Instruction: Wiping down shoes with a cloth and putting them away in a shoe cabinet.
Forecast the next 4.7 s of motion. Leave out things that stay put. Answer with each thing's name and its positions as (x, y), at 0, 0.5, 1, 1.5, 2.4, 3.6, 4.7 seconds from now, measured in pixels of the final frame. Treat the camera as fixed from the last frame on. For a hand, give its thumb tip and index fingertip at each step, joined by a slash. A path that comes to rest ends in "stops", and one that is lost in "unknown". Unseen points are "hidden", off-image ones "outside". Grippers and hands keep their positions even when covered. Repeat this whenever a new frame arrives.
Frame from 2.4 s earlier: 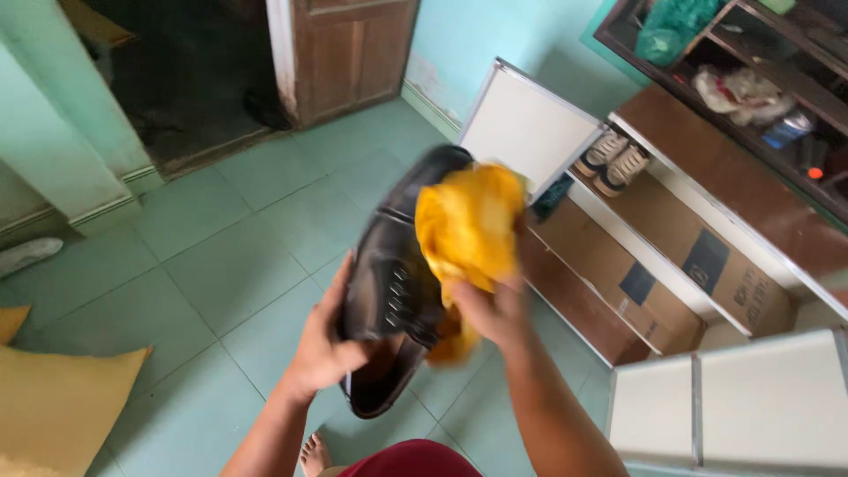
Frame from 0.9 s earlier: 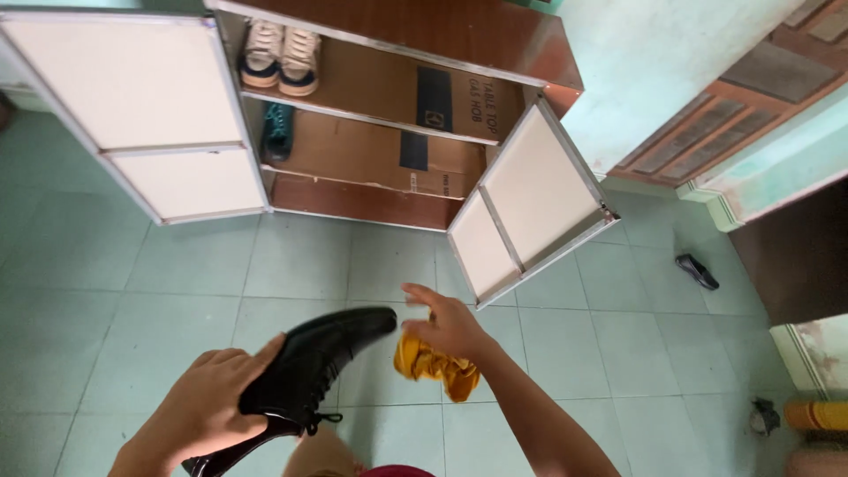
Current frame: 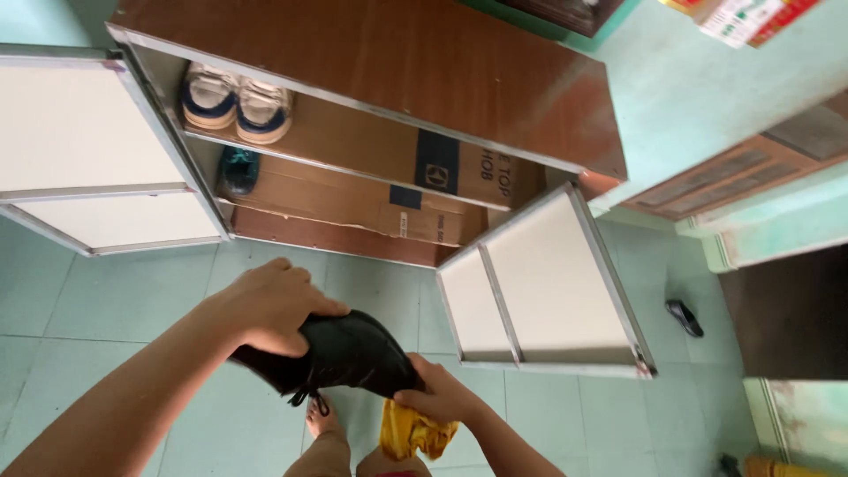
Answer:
black leather dress shoe: (334, 355) (382, 223) (393, 155) (385, 164) (383, 172) hidden hidden
yellow cloth: (416, 429) (387, 342) (374, 215) (376, 209) (393, 229) (205, 353) outside
left hand: (294, 343)/(341, 313) (284, 272)/(275, 248) (351, 209)/(348, 205) (357, 182)/(356, 179) (367, 197)/(359, 202) outside outside
right hand: (398, 398)/(396, 369) (405, 281)/(398, 277) (398, 187)/(383, 191) (387, 177)/(376, 184) (390, 203)/(400, 182) (172, 324)/(151, 287) outside

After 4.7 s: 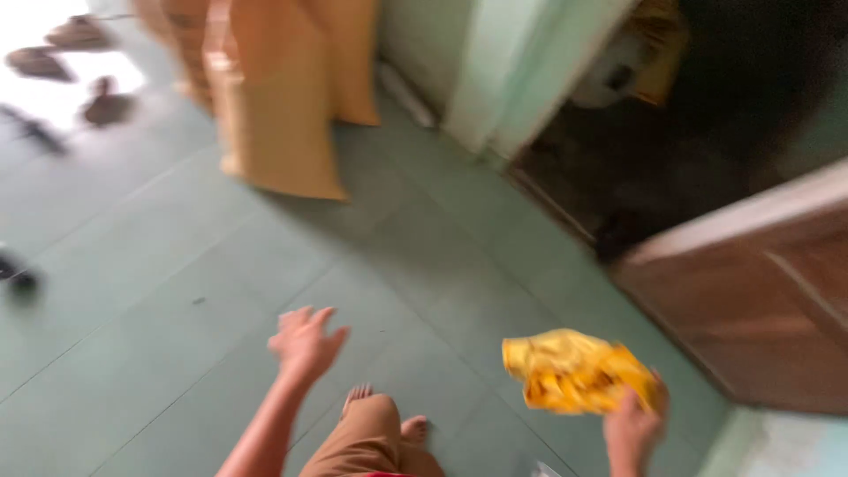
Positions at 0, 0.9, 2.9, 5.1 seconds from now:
yellow cloth: (580, 374) (598, 314) (530, 252) (651, 201)
black leather dress shoe: (613, 238) (613, 238) (577, 237) (668, 103)
left hand: (344, 333)/(329, 311) (519, 240)/(519, 222) (512, 240)/(518, 229) (651, 100)/(686, 134)
right hand: (626, 385)/(629, 372) (624, 330)/(632, 322) (541, 266)/(545, 268) (626, 230)/(646, 225)

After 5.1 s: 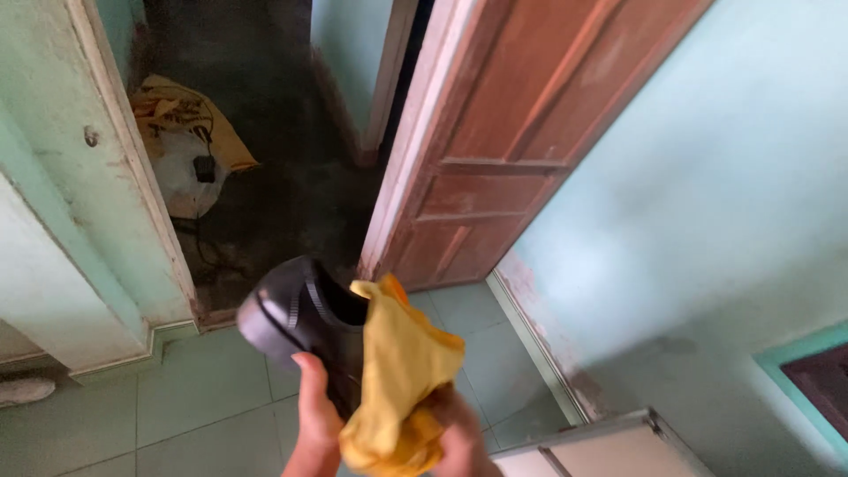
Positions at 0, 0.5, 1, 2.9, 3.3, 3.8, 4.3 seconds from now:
yellow cloth: (398, 378) outside outside outside hidden hidden outside
black leather dress shoe: (311, 325) (456, 446) outside outside outside hidden hidden
left hand: (298, 353)/(354, 324) outside/(443, 463) outside outside outside unknown

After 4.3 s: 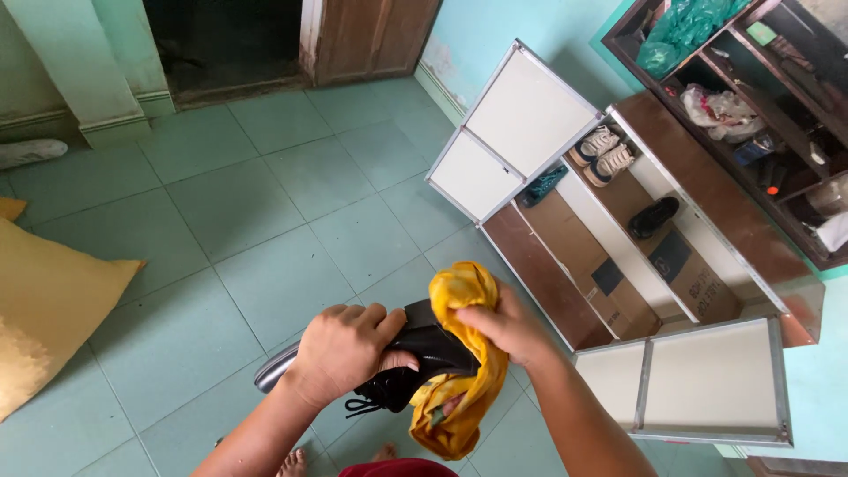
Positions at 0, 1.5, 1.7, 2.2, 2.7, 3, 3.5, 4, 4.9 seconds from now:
yellow cloth: (466, 351) (449, 248) (411, 316) (503, 296) (466, 246) (523, 233) (575, 240) (485, 257) (529, 241)
black leather dress shoe: (391, 358) (428, 355) (382, 273) (397, 303) (422, 356) (423, 324) (419, 300) (413, 293) (426, 318)
left hand: (417, 362)/(390, 321) (395, 281)/(398, 262) (354, 265)/(362, 258) (381, 281)/(371, 262) (418, 336)/(404, 287) (327, 380)/(347, 310) (354, 335)/(344, 312) (387, 352)/(363, 318) (341, 339)/(361, 321)
right hand: (461, 310)/(457, 283) (461, 279)/(466, 243) (416, 346)/(411, 311) (496, 303)/(497, 279) (464, 252)/(477, 225) (528, 228)/(534, 209) (585, 244)/(600, 219) (484, 270)/(487, 254) (512, 253)/(566, 216)

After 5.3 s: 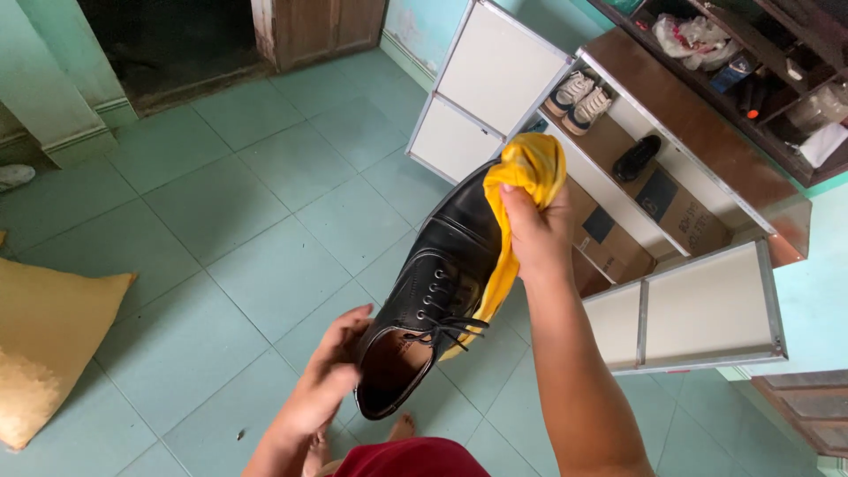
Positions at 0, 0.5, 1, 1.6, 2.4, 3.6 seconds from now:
yellow cloth: (522, 192) (402, 282) (441, 315) (424, 306) (401, 377) (456, 378)
black leather dress shoe: (431, 291) (367, 247) (335, 261) (366, 291) (352, 256) (342, 257)
left hand: (357, 351)/(369, 308) (357, 299)/(390, 290) (333, 278)/(361, 261) (382, 305)/(411, 292) (296, 277)/(326, 246) (312, 246)/(313, 227)
right hand: (510, 183)/(520, 156) (417, 292)/(416, 249) (452, 352)/(451, 328) (438, 278)/(433, 263) (448, 312)/(420, 297) (513, 352)/(511, 327)

